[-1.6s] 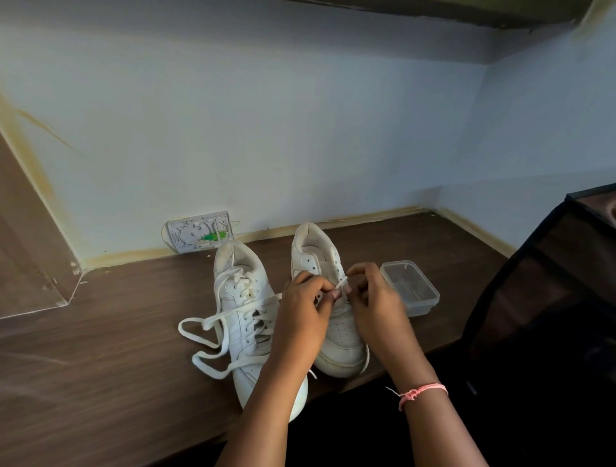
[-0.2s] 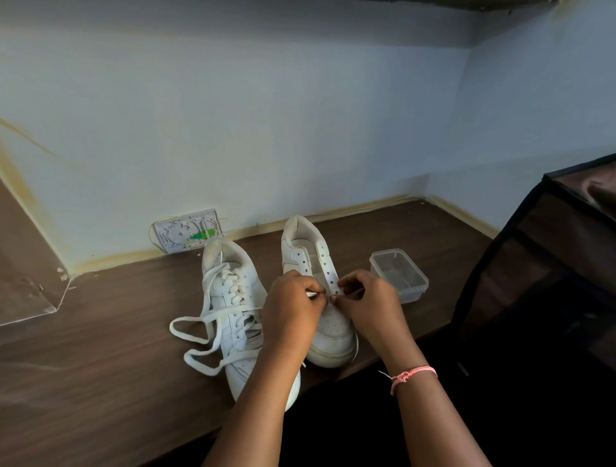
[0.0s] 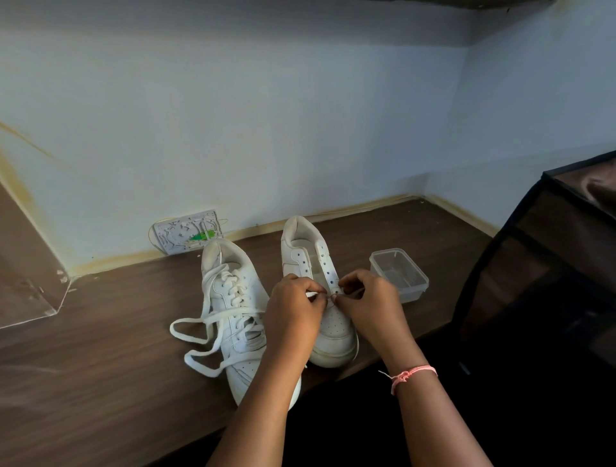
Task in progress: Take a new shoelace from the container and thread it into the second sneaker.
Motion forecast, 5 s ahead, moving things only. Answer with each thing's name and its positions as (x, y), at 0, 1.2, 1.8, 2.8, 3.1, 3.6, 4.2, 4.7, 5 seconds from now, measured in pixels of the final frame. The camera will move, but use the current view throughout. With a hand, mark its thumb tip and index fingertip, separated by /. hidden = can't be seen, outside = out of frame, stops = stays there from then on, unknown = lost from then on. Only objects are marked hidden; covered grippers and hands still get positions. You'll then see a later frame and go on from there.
loose white shoelace: (252, 311) (250, 314) (249, 313) (361, 272) (379, 275) (357, 292) (352, 295) (398, 270) (357, 294)
white sneaker with empty eyelets: (321, 294) (309, 288) (302, 288) hidden (330, 299) (325, 299) (324, 299) (325, 297) (336, 302)
left hand: (324, 289)/(325, 288) (325, 285)/(332, 287) (326, 287)/(329, 289) (372, 273)/(361, 250) (358, 315)/(346, 272) (353, 313)/(337, 263) (337, 308)/(336, 263) (358, 315)/(333, 261) (355, 315)/(335, 262)
right hand: (333, 294)/(340, 283) (331, 296)/(336, 284) (334, 290)/(336, 287) (361, 284)/(354, 288) (401, 253)/(391, 263) (356, 298)/(353, 300) (335, 303)/(343, 291) (455, 238)/(454, 245) (342, 291)/(345, 276)

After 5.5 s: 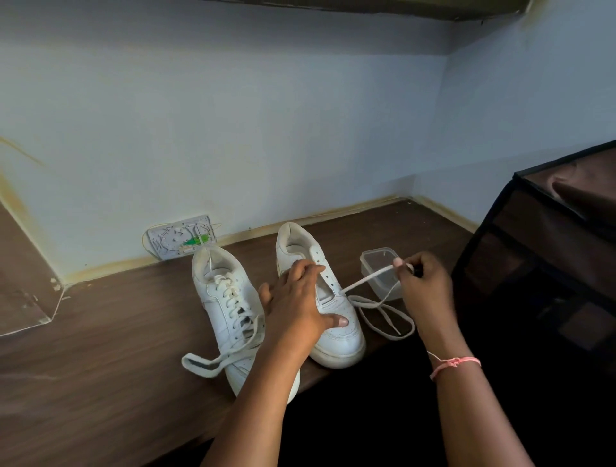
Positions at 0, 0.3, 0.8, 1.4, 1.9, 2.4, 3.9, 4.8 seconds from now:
loose white shoelace: (373, 294) (374, 285) (390, 260) outside outside outside (331, 308) (321, 313)
white sneaker with empty eyelets: (319, 297) (233, 294) (233, 294) (233, 294) (233, 294) (233, 294) (323, 305) (317, 310)
left hand: (350, 315)/(325, 261) (296, 313)/(288, 315) (255, 150)/(249, 170) unknown
right hand: (395, 257)/(400, 271) (399, 247)/(401, 268) (481, 37)/(473, 33) unknown

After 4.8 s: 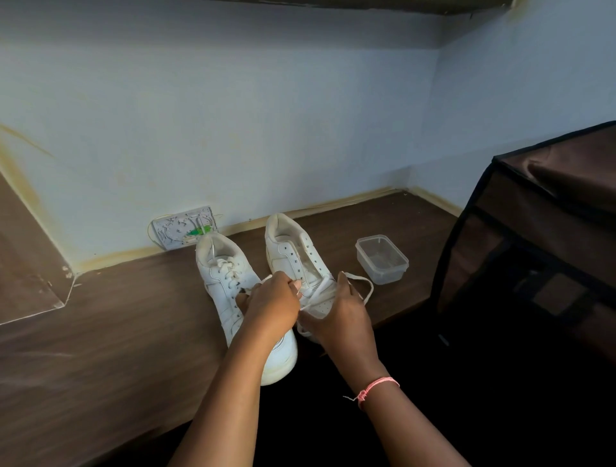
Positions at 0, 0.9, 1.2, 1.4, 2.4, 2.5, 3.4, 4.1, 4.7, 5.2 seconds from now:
loose white shoelace: (318, 294) (325, 288) (319, 286) (320, 285) (326, 283) (328, 282) (319, 282) (282, 294) (290, 296) (292, 287)
left hand: (292, 275)/(288, 286) (310, 269)/(303, 280) (295, 269)/(290, 278) (296, 269)/(289, 278) (312, 273)/(304, 280) (312, 273)/(304, 281) (294, 268)/(289, 276) (243, 274)/(254, 263) (297, 252)/(295, 252) (296, 248)/(299, 245)
right hand: (294, 314)/(343, 268) (298, 306)/(356, 264) (300, 307)/(352, 266) (302, 308)/(351, 270) (323, 280)/(338, 271) (338, 279)/(340, 275) (304, 301)/(350, 263) (302, 301)/(285, 269) (283, 279)/(288, 245) (308, 272)/(296, 257)

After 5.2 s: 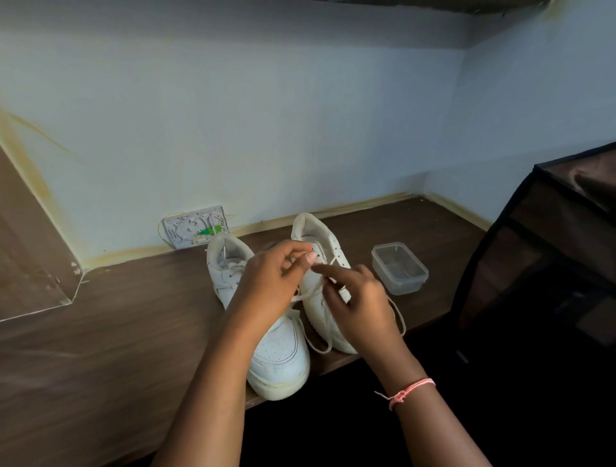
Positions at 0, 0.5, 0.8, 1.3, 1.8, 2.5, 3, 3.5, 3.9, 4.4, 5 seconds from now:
loose white shoelace: (308, 297) (316, 300) (320, 293) (327, 290) (342, 280) (343, 282) (365, 279) (375, 276) (383, 288) (342, 281) (375, 271)
left hand: (314, 255)/(317, 251) (322, 261)/(326, 263) (330, 258)/(320, 235) (341, 261)/(342, 259) (342, 272)/(338, 274) (338, 273)/(339, 274) (338, 270)/(339, 258) (363, 237)/(366, 239) (366, 263)/(366, 257) (329, 273)/(341, 261) (369, 254)/(366, 256)
right hand: (326, 281)/(313, 264) (325, 287)/(314, 278) (329, 270)/(327, 249) (351, 254)/(352, 249) (342, 275)/(350, 270) (349, 274)/(349, 273) (386, 251)/(384, 251) (385, 243)/(384, 228) (406, 229)/(395, 231) (349, 281)/(341, 262) (382, 264)/(377, 239)

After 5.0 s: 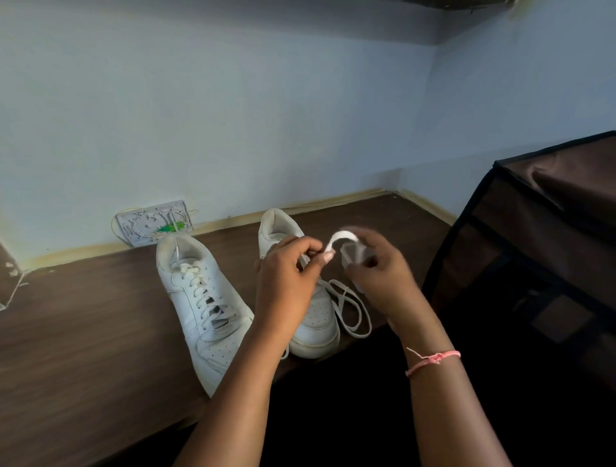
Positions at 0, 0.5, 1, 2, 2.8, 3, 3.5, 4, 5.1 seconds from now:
loose white shoelace: (339, 270) (353, 265) (341, 273) (348, 273) (341, 283) (355, 287) (357, 270) stops
left hand: (333, 253)/(330, 254) (323, 289)/(317, 262) (336, 241)/(340, 235) (328, 295)/(316, 260) (321, 270)/(320, 269) (328, 272)/(329, 254) (284, 254)/(285, 241) (334, 246)/(332, 248) (334, 284)/(333, 287)
right hand: (347, 262)/(341, 237) (391, 219)/(379, 220) (324, 259)/(320, 263) (345, 215)/(348, 201) (332, 280)/(340, 292) (352, 263)/(352, 277) (379, 250)/(381, 259) (362, 236)/(358, 219) (378, 234)/(364, 232)

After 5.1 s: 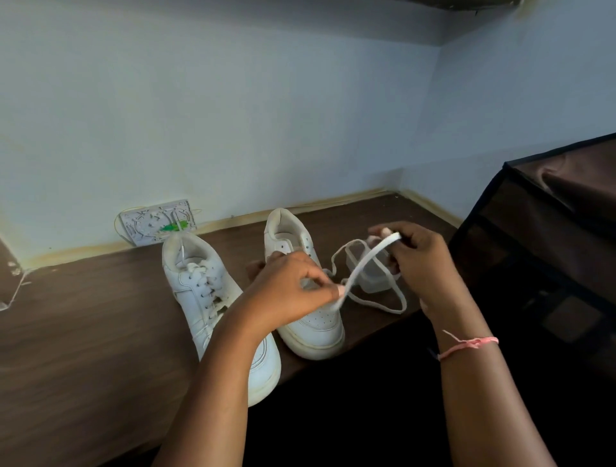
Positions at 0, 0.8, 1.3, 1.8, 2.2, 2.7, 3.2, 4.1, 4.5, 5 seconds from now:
loose white shoelace: (364, 268) (348, 288) (345, 277) (335, 289) (330, 289) (366, 272) (354, 265) (321, 281) (315, 279) (301, 281)
left hand: (344, 284)/(341, 287) (302, 252)/(312, 274) (305, 242)/(305, 272) (299, 250)/(305, 222) (305, 241)/(309, 221) (284, 288)/(300, 259) (287, 287)/(298, 261) (271, 272)/(269, 272) (252, 269)/(246, 258) (186, 240)/(186, 241)
right hand: (386, 234)/(372, 232) (387, 281)/(352, 260) (332, 245)/(328, 246) (315, 242)/(306, 222) (304, 247)/(304, 244) (305, 275)/(304, 271) (304, 272)/(299, 269) (289, 306)/(317, 248) (291, 306)/(336, 257) (292, 306)/(339, 257)

